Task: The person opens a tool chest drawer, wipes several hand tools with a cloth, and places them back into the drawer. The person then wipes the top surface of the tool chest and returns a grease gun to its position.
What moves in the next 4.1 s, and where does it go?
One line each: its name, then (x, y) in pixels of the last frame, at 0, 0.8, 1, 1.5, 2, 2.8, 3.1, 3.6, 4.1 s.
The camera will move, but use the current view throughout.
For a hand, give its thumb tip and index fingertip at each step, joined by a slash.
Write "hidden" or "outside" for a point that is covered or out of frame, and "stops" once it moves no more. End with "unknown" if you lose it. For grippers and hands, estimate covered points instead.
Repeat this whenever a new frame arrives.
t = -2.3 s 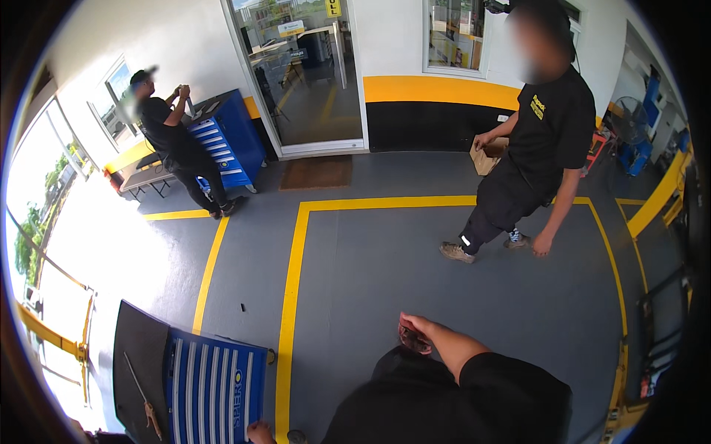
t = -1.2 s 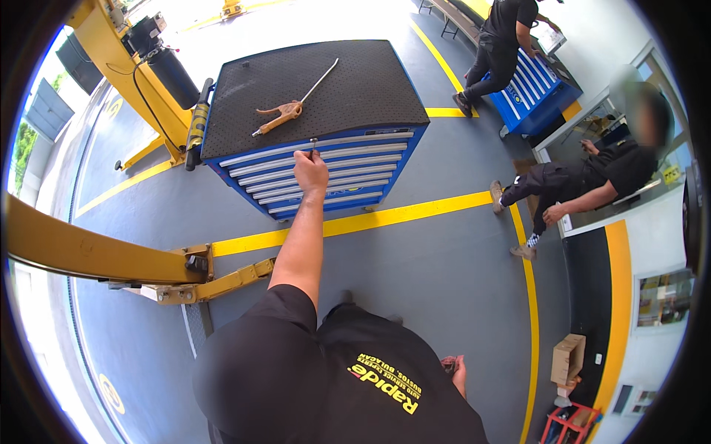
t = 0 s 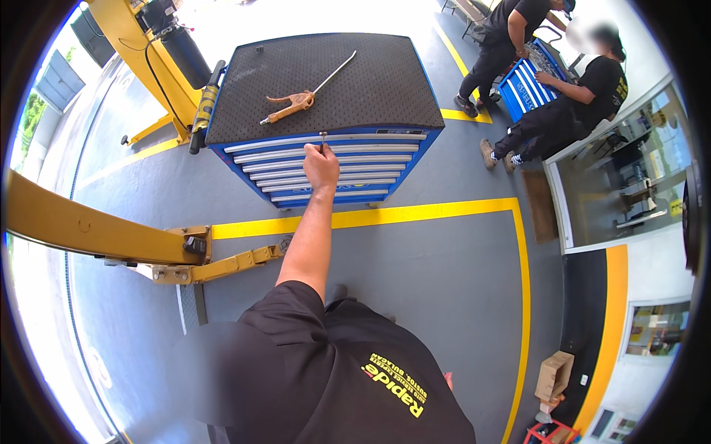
stained pink cloth: hidden (424, 386) (421, 387) (418, 388) (421, 392) (416, 405) (417, 351) (370, 182) (410, 158)
small key: (322, 145) (330, 152) (314, 141) (325, 142) (341, 84) hidden hidden hidden hidden
blue drawer of sockets and ratchets: (324, 142) (324, 142) (324, 142) (324, 142) (324, 142) (324, 142) (324, 142) (324, 142) (347, 129)
left hand: (325, 143)/(320, 150) (322, 138)/(331, 147) (321, 135)/(323, 141) (331, 145)/(326, 145) (342, 91)/(333, 92) (316, 331)/(315, 331) (317, 338)/(315, 335) (327, 337)/(326, 331) (330, 328)/(328, 329)
right hand: (456, 371)/(438, 376) (442, 381)/(425, 385) (437, 381)/(421, 385) (433, 384)/(420, 387) (428, 381)/(409, 385) (433, 383)/(419, 393) (422, 331)/(414, 341) (374, 157)/(362, 155) (420, 133)/(405, 130)

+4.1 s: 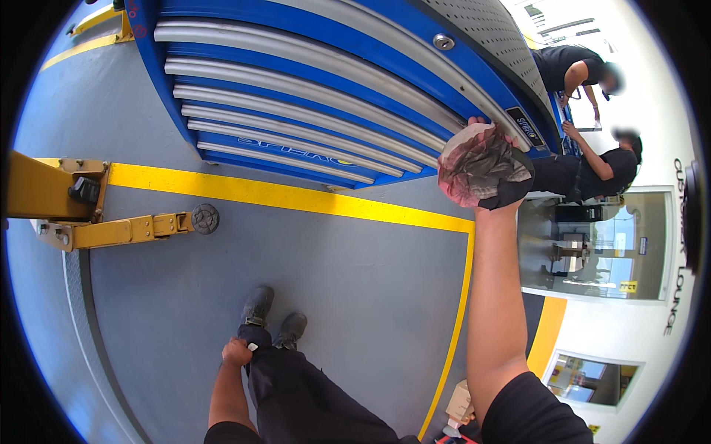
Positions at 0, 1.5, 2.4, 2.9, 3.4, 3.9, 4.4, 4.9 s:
stained pink cloth: (482, 166) (452, 272) (441, 280) (423, 285) (362, 302) (194, 287) (167, 303) (314, 287)
blue drawer of sockets and ratchets: (444, 69) (454, 143) (440, 140) (358, 26) (626, 137) hidden hidden outside
left hand: (250, 348)/(246, 347) (264, 345)/(247, 338) (251, 339)/(243, 323) (263, 343)/(258, 334) (211, 401)/(203, 395) (54, 223)/(54, 208) (152, 108)/(145, 85) (122, 127)/(125, 99)
right hand: (517, 140)/(497, 123) (400, 308)/(426, 293) (403, 315)/(415, 303) (393, 310)/(420, 297) (338, 292)/(343, 262) (178, 253)/(171, 221) (145, 234)/(135, 211) (266, 273)/(276, 262)

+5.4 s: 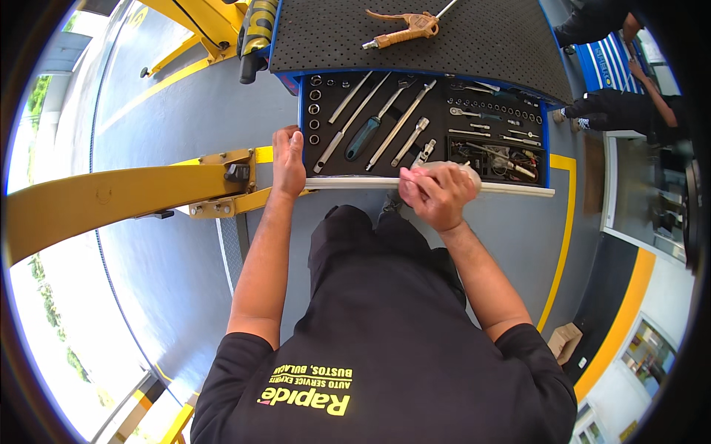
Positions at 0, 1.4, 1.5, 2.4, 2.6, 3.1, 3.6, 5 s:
stained pink cloth: (439, 178) (407, 184) (462, 176) (472, 173) (524, 177) (524, 173) (520, 176) (359, 188)
blue drawer of sockets and ratchets: (424, 131) (417, 118) (420, 118) (420, 122) (428, 121) (426, 118) (430, 122) (422, 131)
left hand: (290, 134)/(298, 132) (304, 133)/(276, 112) (306, 131)/(277, 110) (305, 136)/(274, 113) (308, 135)/(278, 110) (308, 141)/(280, 115) (318, 146)/(288, 118) (319, 134)/(295, 117)
right hand: (411, 181)/(415, 177) (428, 176)/(431, 185) (481, 172)/(480, 181) (499, 166)/(503, 177) (548, 177)/(546, 187) (550, 176)/(548, 189) (539, 174)/(548, 190) (363, 210)/(383, 186)

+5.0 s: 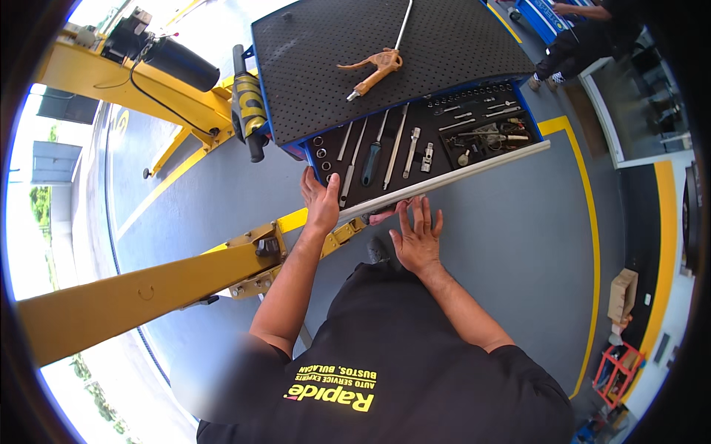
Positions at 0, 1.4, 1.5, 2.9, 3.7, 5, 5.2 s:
stained pink cloth: (384, 213) (346, 229) (348, 225) (526, 228) (423, 215) (428, 190) (413, 163)
blue drawer of sockets and ratchets: (420, 144) (425, 146) (425, 144) (411, 108) stops
blue drawer of wrenches: hidden hidden hidden (410, 123) (418, 162) (426, 155) (422, 145)
left hand: (334, 176)/(307, 169) (322, 180)/(323, 168) (320, 179)/(322, 167) (332, 150)/(334, 147) (377, 249)/(374, 259) (460, 190)/(462, 181) (446, 169)/(453, 160)
right hand: (394, 231)/(404, 204) (333, 225)/(334, 218) (337, 222)/(339, 216) (543, 198)/(530, 200) (426, 220)/(424, 206) (484, 231)/(487, 222) (485, 242)/(489, 233)

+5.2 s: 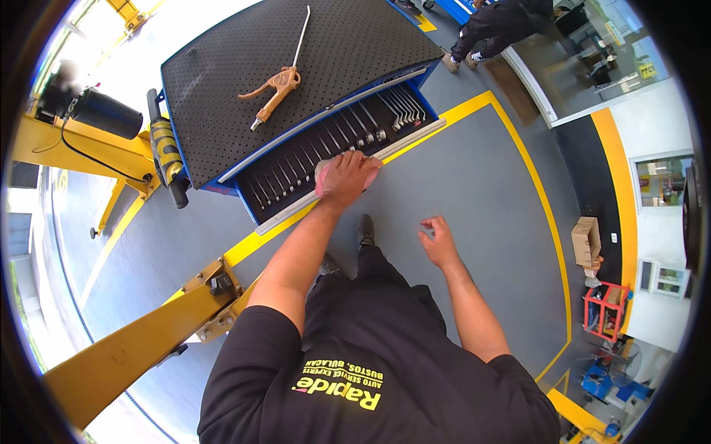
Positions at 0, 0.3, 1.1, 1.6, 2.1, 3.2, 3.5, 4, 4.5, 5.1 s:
stained pink cloth: (331, 175) (265, 186) (316, 235) (300, 215) (381, 230) (415, 171) (407, 170) (417, 148) (408, 147) (413, 138)
blue drawer of sockets and ratchets: (324, 114) (324, 114) (331, 144) (350, 174) (355, 180) stops
blue drawer of wrenches: (337, 155) (334, 133) hidden hidden hidden hidden hidden hidden hidden hidden
large ratchet with teal handle: (276, 170) (276, 170) (276, 170) (276, 170) (276, 170) (355, 200) (391, 206) (380, 194) (375, 193) (389, 188)
small dark socket bit: (427, 231) (427, 220) (426, 193) (427, 201) hidden hidden hidden hidden hidden hidden
left hand: (365, 174)/(370, 164) (298, 183)/(301, 177) (297, 215)/(294, 197) (310, 236)/(291, 205) (346, 207)/(335, 193) (363, 203)/(355, 204) (402, 198)/(401, 197) (385, 198)/(383, 199) (377, 204)/(367, 196) (397, 228)/(377, 206)
right hand: (422, 234)/(424, 225) (440, 292)/(444, 286) (419, 195)/(420, 186) (419, 204)/(419, 191) (386, 196)/(361, 206) (443, 147)/(416, 139) (411, 136)/(395, 140) (436, 115)/(413, 110) (411, 111)/(397, 105) (414, 112)/(404, 104)

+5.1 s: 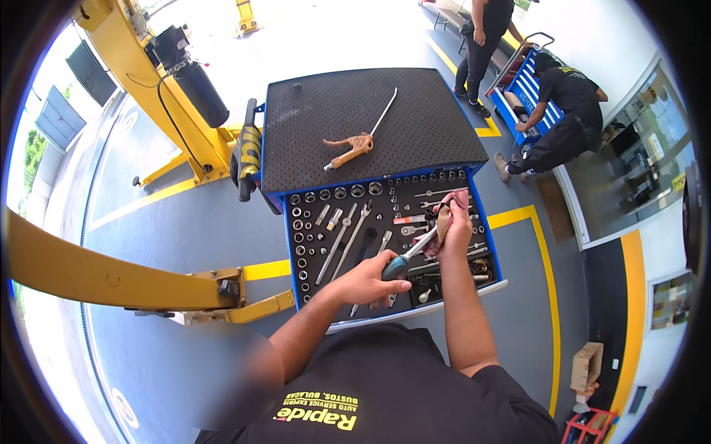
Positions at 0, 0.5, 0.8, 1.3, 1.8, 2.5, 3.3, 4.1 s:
stained pink cloth: (446, 222) (400, 218) (399, 221) (378, 223) (389, 231) (447, 209) (439, 213) (459, 237)
large ratchet with teal handle: (413, 251) (400, 226) (396, 234) (401, 226) (411, 248) (389, 244) (378, 267) (345, 263)
left hand: (409, 283)/(400, 264) (386, 256)/(378, 242) (386, 265)/(375, 247) (377, 259)/(367, 242) (382, 274)/(373, 258) (375, 275)/(368, 256) (375, 295)/(367, 278) (346, 296)/(343, 287)
right hand: (452, 201)/(447, 193) (396, 206)/(395, 205) (411, 192)/(401, 206) (377, 214)/(374, 209) (389, 223)/(390, 223) (457, 203)/(437, 195) (448, 200)/(438, 204) (473, 213)/(461, 208)

